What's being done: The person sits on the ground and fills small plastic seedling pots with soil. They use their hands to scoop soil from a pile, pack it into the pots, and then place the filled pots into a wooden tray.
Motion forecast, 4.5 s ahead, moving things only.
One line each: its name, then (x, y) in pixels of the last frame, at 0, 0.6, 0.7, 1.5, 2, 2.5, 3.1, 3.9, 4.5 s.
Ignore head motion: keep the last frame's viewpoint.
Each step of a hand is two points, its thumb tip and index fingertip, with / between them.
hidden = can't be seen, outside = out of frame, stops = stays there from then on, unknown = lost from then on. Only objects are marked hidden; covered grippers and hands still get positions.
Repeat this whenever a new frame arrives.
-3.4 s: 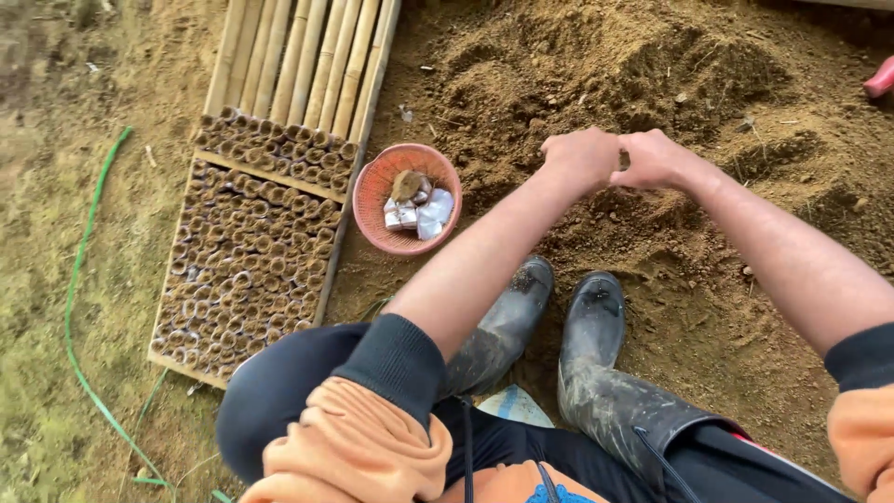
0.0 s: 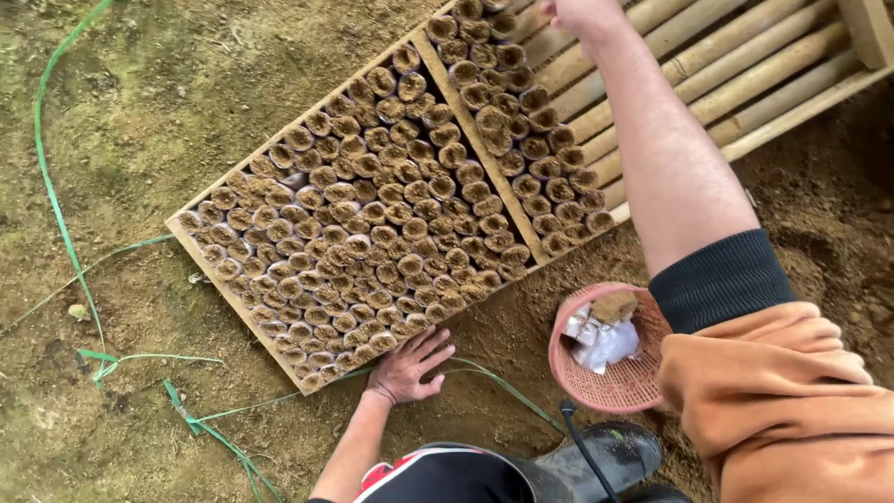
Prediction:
small clear plastic seedling pot: hidden hidden hidden hidden hidden hidden hidden (646, 303) (788, 391)
left hand: (443, 378)/(457, 351) (447, 369)/(465, 349) (455, 371)/(473, 352) (693, 474)/(680, 462) (857, 468)/(836, 415) outside/(862, 492) (699, 353)/(699, 342) (652, 306)/(646, 304) (792, 390)/(798, 382)

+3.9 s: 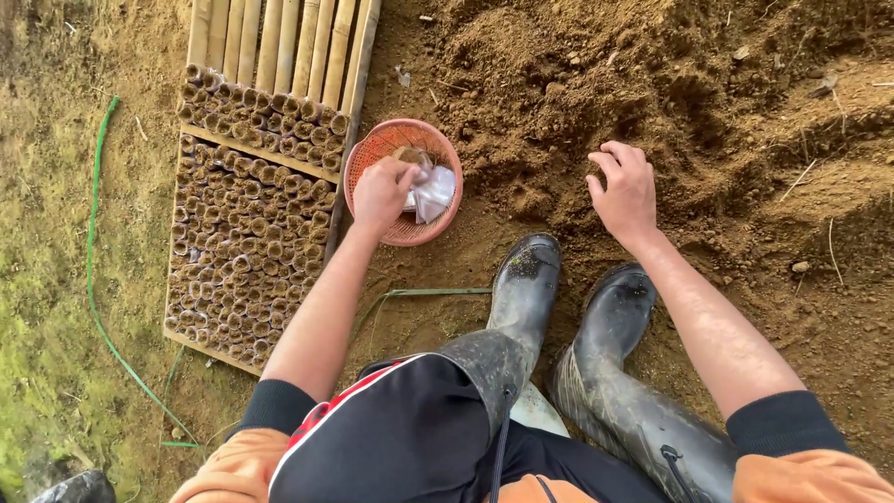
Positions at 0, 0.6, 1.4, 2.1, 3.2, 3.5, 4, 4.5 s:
small clear plastic seedling pot: (416, 177) (462, 148) (635, 171) (627, 141) (603, 152) (605, 152) (605, 164) (611, 155)
left hand: (420, 175)/(421, 178) (458, 144)/(461, 135) (635, 155)/(641, 157) (627, 130)/(625, 140) (611, 148)/(604, 156) (597, 150)/(599, 149) (596, 164)/(599, 151) (594, 126)/(596, 118)
right hand: (591, 176)/(591, 159) (577, 163)/(579, 156) (642, 154)/(640, 156) (629, 157)/(625, 163) (604, 157)/(601, 158) (621, 152)/(615, 158) (618, 157)/(612, 159) (629, 150)/(621, 156)

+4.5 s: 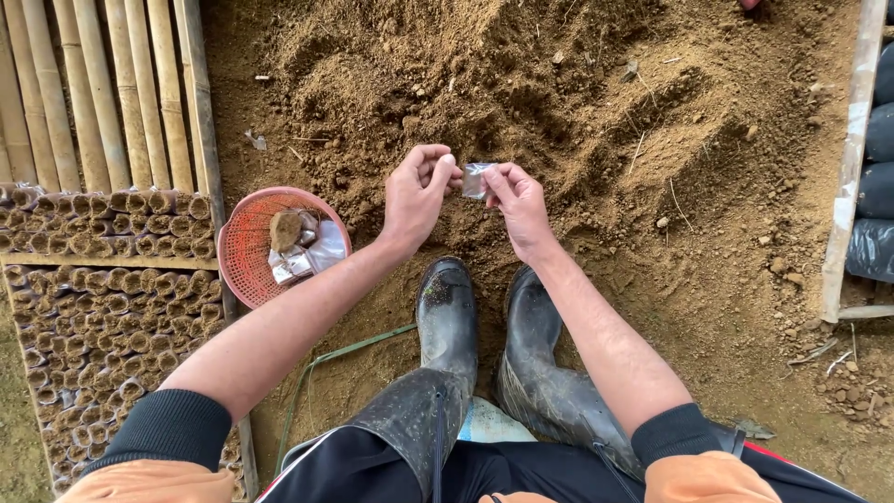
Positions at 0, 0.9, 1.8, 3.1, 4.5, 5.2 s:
small clear plastic seedling pot: (474, 180) (455, 182) (414, 154) hidden (463, 178) (463, 176)
left hand: (448, 160)/(449, 151) (441, 176)/(432, 141) (410, 149)/(395, 101) (472, 229)/(455, 213) (462, 218)/(450, 207) (457, 213)/(444, 210)
right hand: (488, 171)/(483, 177) (436, 217)/(442, 190) (483, 189)/(467, 181) (498, 214)/(461, 169) (490, 202)/(461, 161) (498, 191)/(496, 176)

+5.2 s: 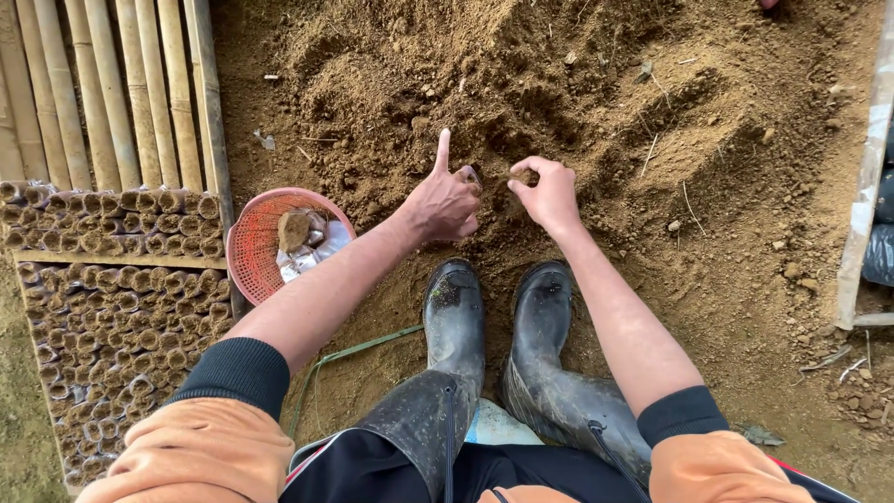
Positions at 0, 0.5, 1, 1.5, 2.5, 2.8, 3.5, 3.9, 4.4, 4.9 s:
small clear plastic seedling pot: (474, 176) (470, 176) (468, 172) (466, 167) (459, 173) (447, 178) (467, 172) (462, 169) (462, 173) (455, 172)
left hand: (467, 214)/(454, 210) (471, 213)/(456, 201) (465, 211)/(454, 204) (464, 200)/(452, 200) (465, 212)/(444, 208) (457, 214)/(434, 212) (473, 208)/(463, 199) (473, 207)/(457, 201) (468, 212)/(446, 208) (462, 212)/(442, 209)
right hand: (509, 192)/(506, 177) (489, 210)/(462, 156) (508, 208)/(516, 172) (518, 185)/(520, 170) (493, 157)/(484, 124) (479, 163)/(477, 130) (487, 168)/(475, 154) (502, 183)/(480, 146) (496, 187)/(473, 176) (495, 174)/(488, 158)

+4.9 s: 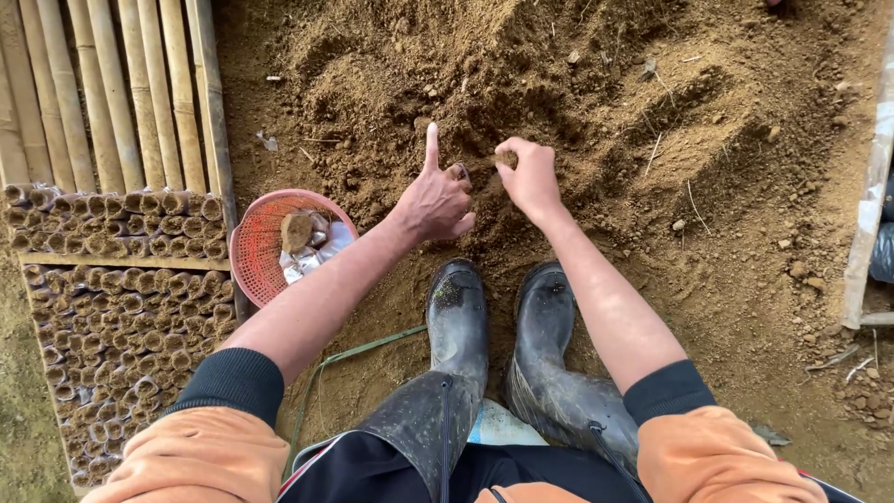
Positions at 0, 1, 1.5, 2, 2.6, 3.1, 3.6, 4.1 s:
small clear plastic seedling pot: (458, 172) (466, 175) (468, 176) (467, 176) (469, 176) (468, 179) (471, 175) (477, 179)
right hand: (499, 173)/(492, 158) (495, 189)/(478, 158) (490, 176)/(486, 162) (497, 214)/(467, 158) (495, 187)/(490, 169) (489, 211)/(463, 158) (499, 194)/(492, 171) (505, 220)/(475, 155)

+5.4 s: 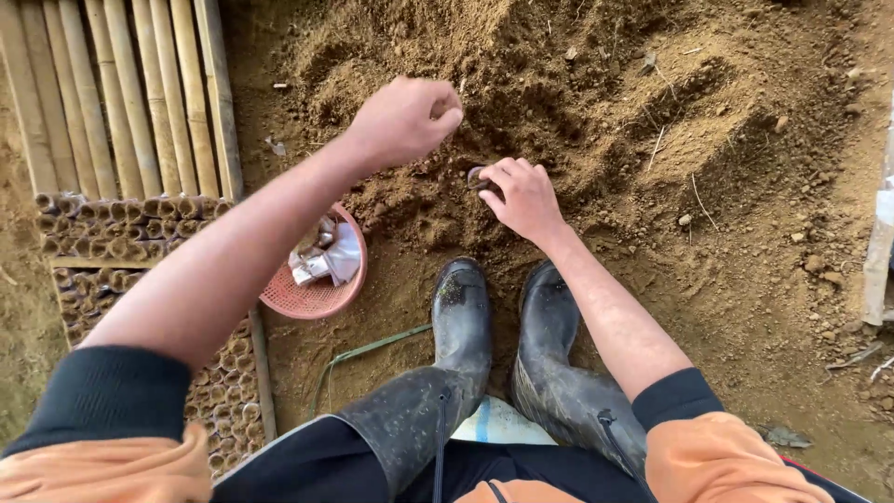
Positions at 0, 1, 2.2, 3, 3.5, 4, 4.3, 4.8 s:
small clear plastic seedling pot: (478, 179) (487, 190) (438, 197) (482, 190) (482, 188) (481, 184) (478, 188) (452, 188)
left hand: (458, 115)/(457, 128) (467, 174)/(499, 174) (417, 175)/(444, 180) (467, 171)/(490, 176) (470, 158)/(496, 176) (468, 161)/(493, 173) (466, 158)/(493, 172) (438, 167)/(462, 175)
right hand: (484, 190)/(483, 179) (501, 218)/(494, 200) (494, 188)/(489, 180) (493, 163)/(477, 153) (501, 188)/(469, 194) (514, 181)/(492, 185) (510, 185)/(477, 180) (501, 180)/(494, 161)

